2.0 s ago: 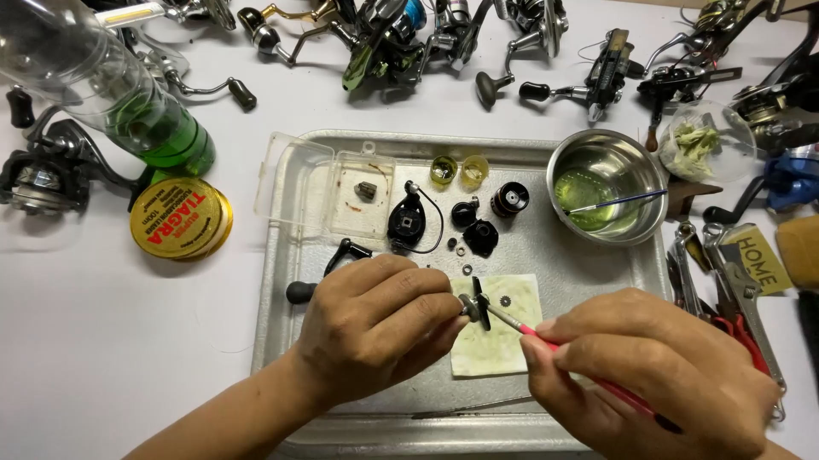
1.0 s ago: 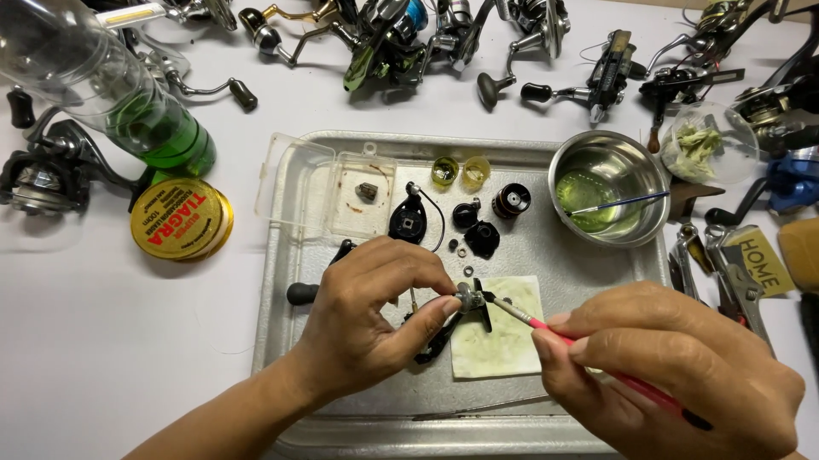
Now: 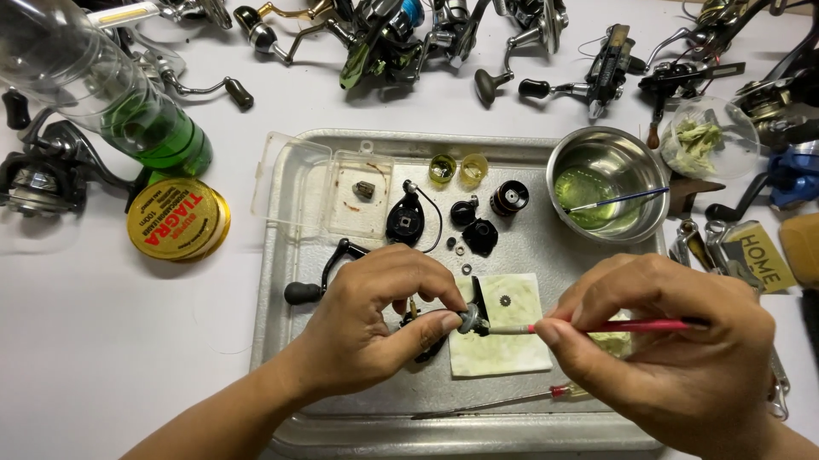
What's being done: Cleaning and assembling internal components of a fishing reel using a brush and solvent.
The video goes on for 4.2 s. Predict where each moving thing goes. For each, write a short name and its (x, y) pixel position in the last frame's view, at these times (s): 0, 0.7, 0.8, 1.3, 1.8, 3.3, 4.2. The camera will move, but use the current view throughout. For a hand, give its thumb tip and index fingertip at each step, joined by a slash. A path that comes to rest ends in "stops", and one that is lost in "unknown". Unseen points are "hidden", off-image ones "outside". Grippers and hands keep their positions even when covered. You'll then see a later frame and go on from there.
pink-handled paintbrush: (591, 327) (590, 343) (575, 360) (610, 324) (593, 303) (377, 153) (391, 154)
small silver drive gear: (470, 318) (464, 312) (463, 312) (462, 316) (463, 321) (453, 322) (436, 272)
left hand: (459, 315)/(458, 312) (453, 306)/(448, 312) (452, 307)/(445, 313) (449, 310)/(449, 313) (453, 315)/(454, 315) (443, 317)/(445, 314) (426, 273)/(425, 271)
right hand: (535, 328)/(578, 330) (516, 323)/(560, 344) (507, 334)/(544, 352) (547, 315)/(596, 321) (546, 303)/(587, 306) (386, 170)/(366, 144) (575, 163)/(540, 195)

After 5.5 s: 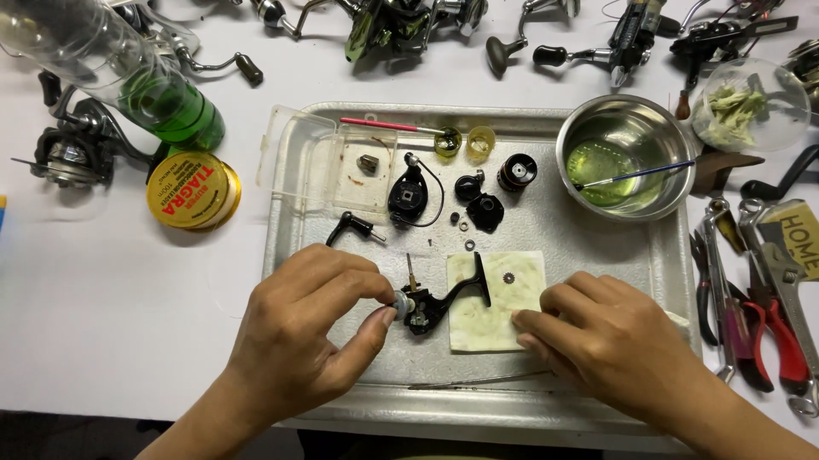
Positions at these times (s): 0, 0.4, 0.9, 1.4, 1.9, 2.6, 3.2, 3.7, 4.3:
small silver drive gear: (401, 305) (418, 310) (426, 311) (447, 312) (429, 305) (418, 307) (432, 298) (431, 281) (478, 298)
left hand: (387, 307)/(386, 297) (411, 304)/(406, 303) (420, 303)/(414, 307) (442, 309)/(435, 308) (422, 305)/(415, 302) (414, 292)/(404, 299) (425, 295)/(424, 295) (427, 277)/(424, 277) (477, 297)/(463, 290)
right hand: (518, 334)/(525, 324) (507, 292)/(502, 291) (460, 296)/(459, 293) (456, 321)/(477, 310) (468, 284)/(479, 288) (451, 291)/(471, 300) (461, 294)/(482, 306) (463, 296)/(459, 296) (470, 309)/(489, 297)

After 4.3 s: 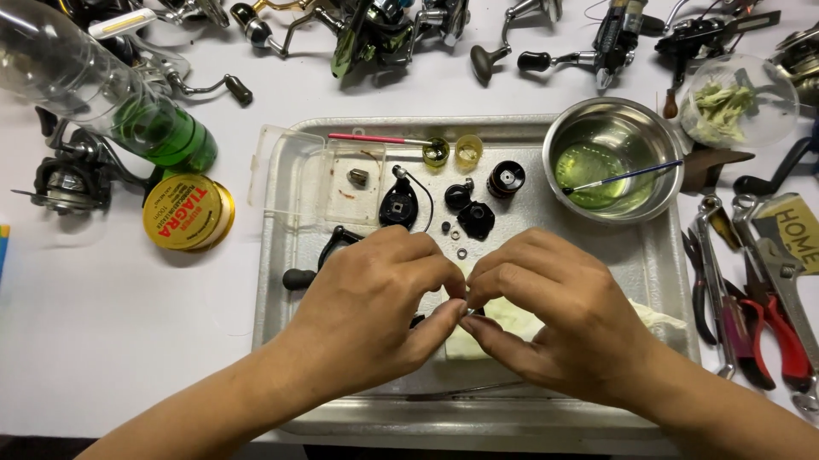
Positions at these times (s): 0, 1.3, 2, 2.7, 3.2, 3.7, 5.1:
small silver drive gear: (465, 304) (505, 238) (504, 236) (504, 236) (505, 236) (506, 236) (452, 247)
black reel body with shaft: (418, 321) (418, 321) (418, 321) (406, 336) (401, 284) (427, 224) (415, 240)
left hand: (465, 304)/(451, 297) (453, 285)/(446, 262) (384, 328)/(381, 307) (381, 341)/(385, 301) (389, 284)/(432, 267) (420, 239)/(456, 223) (414, 276)/(442, 248)
right hand: (456, 316)/(475, 303) (501, 249)/(522, 246) (498, 253)/(525, 234) (457, 313)/(447, 314) (471, 276)/(463, 237) (530, 232)/(548, 253) (464, 248)/(467, 240)

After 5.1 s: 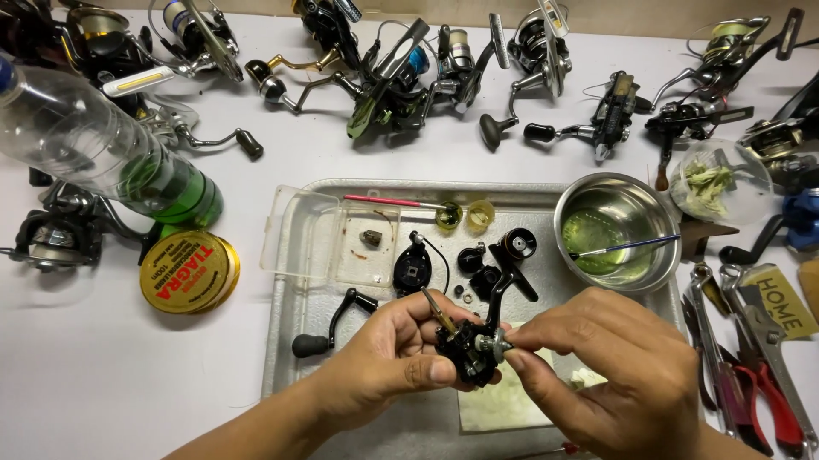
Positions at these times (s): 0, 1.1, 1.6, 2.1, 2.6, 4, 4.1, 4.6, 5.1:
small silver drive gear: (495, 344) (486, 349) (481, 351) (482, 350) (483, 345) (478, 330) (477, 331) (485, 343) (482, 345)
left hand: (453, 369)/(469, 328) (460, 389)/(461, 335) (457, 387)/(453, 334) (456, 376)/(458, 329) (462, 368)/(465, 327) (460, 344)/(465, 317) (458, 347)/(454, 320) (465, 360)/(456, 332) (460, 341)/(470, 325)
right hand: (509, 347)/(510, 337) (489, 352)/(506, 347) (482, 354)/(502, 350) (484, 354)/(501, 350) (487, 351)/(501, 346) (486, 332)/(489, 323) (488, 335)/(487, 323) (496, 350)/(499, 337) (489, 346)/(491, 337)

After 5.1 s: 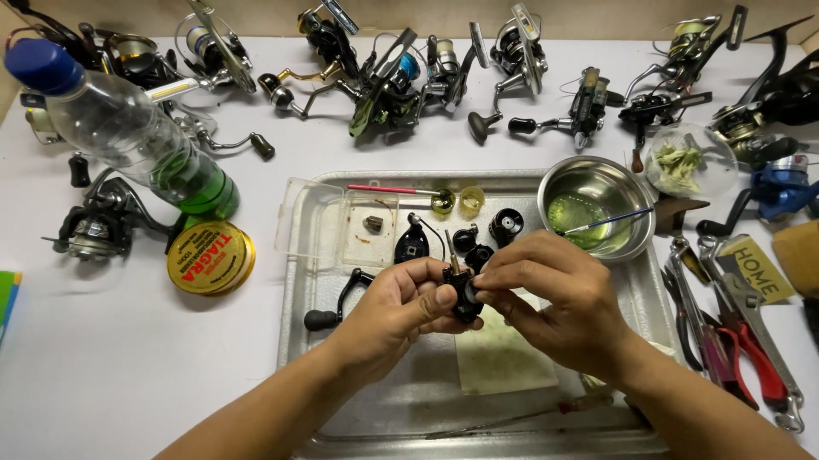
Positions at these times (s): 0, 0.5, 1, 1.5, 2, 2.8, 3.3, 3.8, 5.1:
left hand: (452, 294)/(463, 286) (448, 286)/(475, 266) (446, 280)/(469, 252) (458, 299)/(462, 248) (458, 300)/(454, 270) (456, 301)/(451, 267) (441, 288)/(465, 266) (445, 299)/(443, 279) (438, 281)/(441, 285)
right hand: (477, 292)/(478, 284) (476, 300)/(480, 272) (486, 287)/(489, 241) (474, 290)/(499, 275) (469, 294)/(509, 283) (474, 291)/(523, 289) (487, 293)/(484, 272) (477, 295)/(478, 283) (471, 296)/(477, 271)

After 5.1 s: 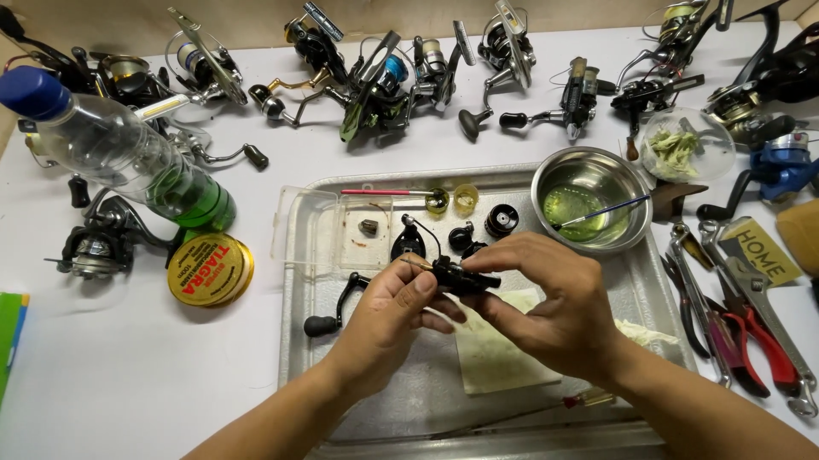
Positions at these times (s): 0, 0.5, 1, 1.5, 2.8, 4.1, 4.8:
black reel body with shaft: (457, 277) (461, 274) (456, 276) (463, 317) (478, 339) (456, 308) (457, 311)
left hand: (431, 279)/(436, 284) (448, 294)/(447, 266) (448, 299)/(442, 273) (451, 320)/(458, 295) (458, 346)/(472, 321) (432, 292)/(468, 282) (439, 311)/(442, 286)
right hand: (463, 293)/(467, 268) (476, 286)/(467, 268) (473, 288)/(463, 273) (485, 323)/(475, 301) (494, 344)/(484, 322) (504, 328)/(479, 319) (470, 307)/(473, 299)

